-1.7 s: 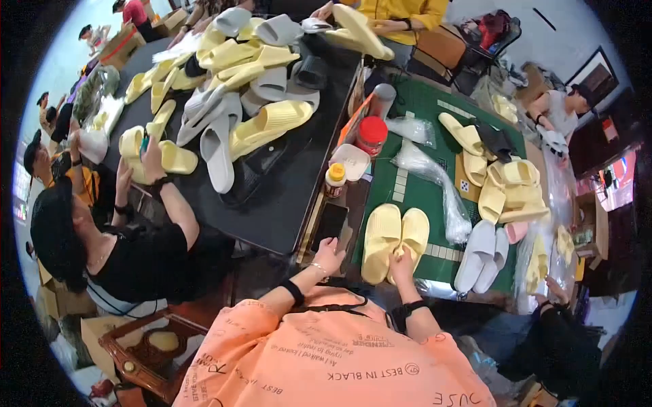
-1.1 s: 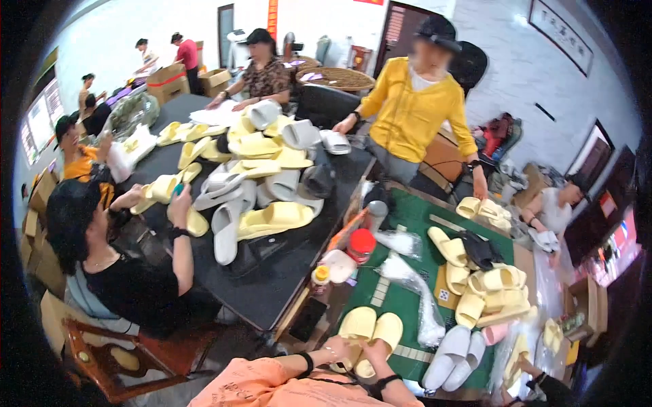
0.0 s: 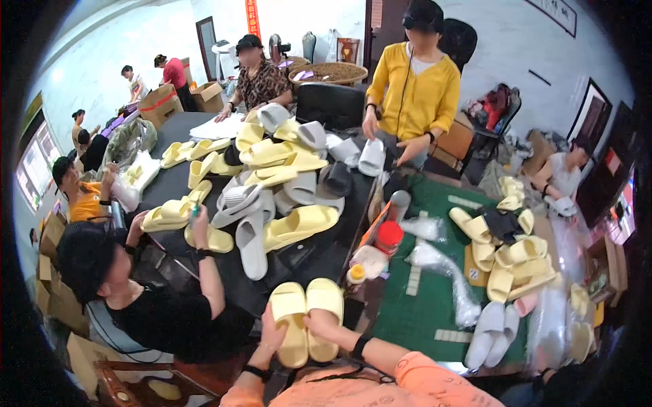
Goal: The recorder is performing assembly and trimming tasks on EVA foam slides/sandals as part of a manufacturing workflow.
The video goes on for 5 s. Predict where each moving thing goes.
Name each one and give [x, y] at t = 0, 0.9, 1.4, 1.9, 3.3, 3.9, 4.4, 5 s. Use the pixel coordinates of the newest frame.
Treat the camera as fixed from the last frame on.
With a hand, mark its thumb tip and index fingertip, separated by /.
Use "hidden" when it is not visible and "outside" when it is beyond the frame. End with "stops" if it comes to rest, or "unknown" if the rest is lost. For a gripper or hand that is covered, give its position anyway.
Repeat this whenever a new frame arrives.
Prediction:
yellow foam slide: [324, 317] [316, 300] stops
left hand: [284, 323]/[277, 302] [312, 305]/[307, 295] [348, 297]/[363, 299] [299, 324]/[302, 320] [290, 269]/[294, 269] [300, 269]/[300, 270] [308, 267]/[308, 268] [317, 274]/[320, 274]
right hand: [307, 318]/[311, 319] [316, 304]/[312, 309] [379, 243]/[369, 247] [362, 271]/[359, 278] [375, 314]/[376, 317] [351, 282]/[352, 282] [319, 302]/[321, 304] [324, 286]/[320, 285]

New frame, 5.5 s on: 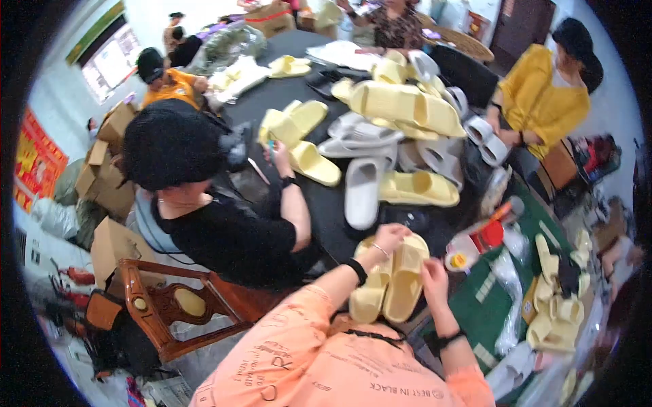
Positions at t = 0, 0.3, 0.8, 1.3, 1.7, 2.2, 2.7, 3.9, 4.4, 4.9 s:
yellow foam slide: [369, 288] [369, 288] [369, 288] [369, 288] [369, 288] [369, 288] [369, 288] [377, 288] [414, 291] [505, 342]
yellow foam slide: [406, 277] [406, 277] [406, 277] [406, 277] [406, 277] [406, 277] [406, 277] [421, 277] [467, 291] [520, 355]
left hand: [407, 231]/[409, 233] [399, 227]/[404, 229] [409, 229]/[411, 229] [394, 228]/[397, 227] [397, 228]/[400, 229] [393, 230]/[395, 229] [396, 232]/[398, 232] [401, 237]/[399, 238] [431, 261]/[438, 250] unknown
right hand: [421, 269]/[424, 262] [404, 237]/[404, 234] [416, 239]/[417, 236] [402, 238]/[401, 236] [403, 238]/[402, 236] [401, 235]/[400, 234] [402, 239]/[401, 239] [376, 289]/[380, 286] [412, 323]/[418, 317] [512, 346]/[517, 343]

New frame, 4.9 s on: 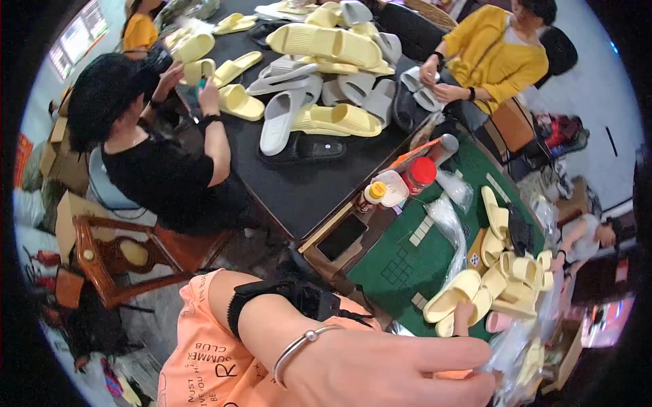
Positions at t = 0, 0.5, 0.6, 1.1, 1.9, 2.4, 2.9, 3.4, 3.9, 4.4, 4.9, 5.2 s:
yellow foam slide: [469, 310] [468, 303] [467, 302] [465, 288] stops
yellow foam slide: [308, 41] [308, 41] [308, 41] [311, 49] [308, 158] [281, 201] [285, 203] [290, 192] [289, 199] [283, 204] stops
yellow foam slide: [352, 49] [352, 49] [352, 49] [360, 59] [423, 136] [320, 176] [326, 188] [324, 204] stops
left hand: outside outside [283, 382]/[312, 391] [233, 166]/[240, 158] [265, 150]/[270, 150] [285, 135]/[290, 130] [275, 211]/[265, 186] [273, 190]/[279, 167] [269, 197]/[271, 172] [267, 208]/[253, 194] [265, 226]/[253, 215] [246, 234]/[240, 230]
right hand: [460, 300]/[466, 298] [440, 187]/[447, 178] [397, 114]/[403, 103] [348, 60]/[377, 58] [443, 143]/[471, 125] [294, 195]/[287, 175] [318, 218]/[335, 209] [307, 211]/[307, 210] [335, 235]/[334, 229] [428, 215]/[431, 210] [454, 250]/[458, 244] [437, 289]/[449, 284]

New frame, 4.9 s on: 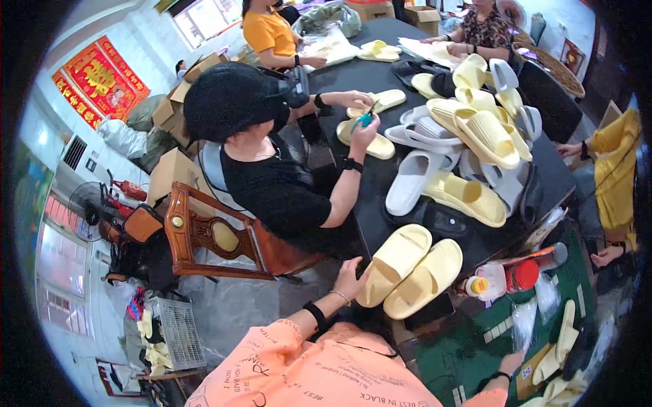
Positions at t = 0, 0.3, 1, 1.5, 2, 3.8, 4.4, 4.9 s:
thin clear plastic tie: hidden hidden hidden [464, 400] outside hidden hidden [407, 247]
left hand: [362, 273]/[355, 258] [340, 272]/[337, 266] [399, 359]/[388, 355] [456, 386]/[451, 387] [447, 363]/[458, 348] [400, 382]/[395, 379] [408, 228]/[409, 228] [413, 248]/[412, 248]
right hand: [515, 351]/[522, 346] [481, 382]/[493, 381] [467, 400]/[470, 398] [466, 402]/[462, 401] outside [439, 383]/[445, 372] [376, 300]/[368, 303] [387, 263]/[379, 263]

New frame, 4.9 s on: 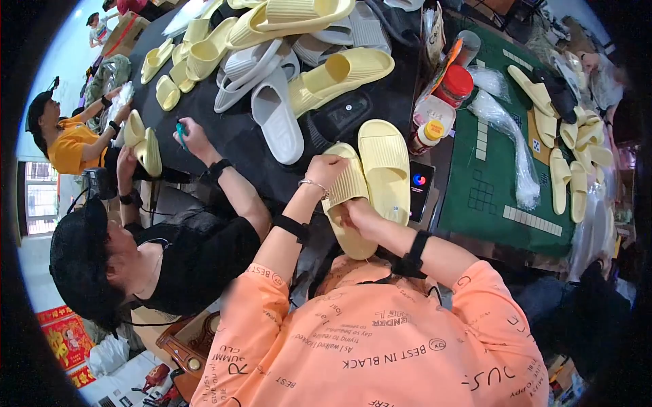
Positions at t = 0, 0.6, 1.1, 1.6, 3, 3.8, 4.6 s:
thin clear plastic tie: [340, 167] [354, 136] [370, 130] hidden [355, 126] [357, 126] [361, 127]
left hand: [346, 161]/[345, 161] [351, 131]/[355, 129] [367, 126]/[369, 128] [370, 128]/[376, 134] [346, 122]/[356, 121] [353, 125]/[357, 122] [356, 125]/[360, 126]
right hand: [341, 198]/[336, 205] [417, 230]/[397, 218] [375, 199]/[370, 205] [373, 169]/[370, 169] [366, 133]/[366, 130] stops

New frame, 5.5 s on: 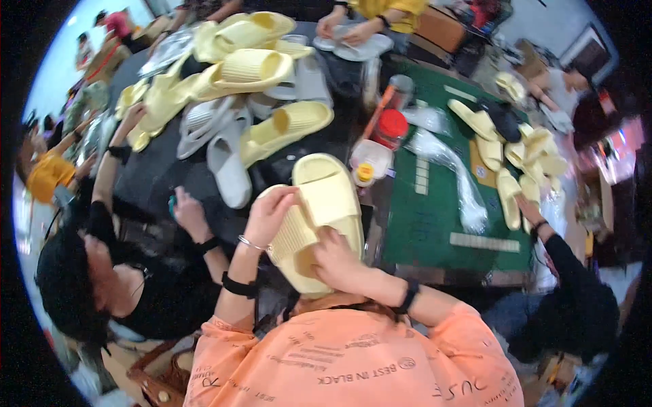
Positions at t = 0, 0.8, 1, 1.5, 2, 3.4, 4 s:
yellow foam slide: [294, 244] [473, 232] [466, 228] [474, 229] stops
yellow foam slide: [331, 207] [495, 241] [489, 235] [493, 241] stops
yellow foam slide: [253, 69] [253, 69] [253, 69] [222, 66] [313, 185] [258, 208] [259, 204]
yellow foam slide: [211, 83] [211, 83] [211, 83] [183, 79] [316, 96] [299, 185] [298, 181]
left hand: [290, 197]/[294, 192] [264, 100]/[260, 107] [248, 85]/[237, 107] [240, 77]/[216, 81] [300, 233]/[296, 204] [255, 163]/[248, 157] [258, 158]/[252, 156]
right hand: [317, 268]/[318, 252] [480, 242]/[483, 235] [469, 246]/[472, 245] [448, 221]/[448, 216] [354, 164]/[323, 165] [316, 205]/[326, 177] [284, 202]/[288, 194]

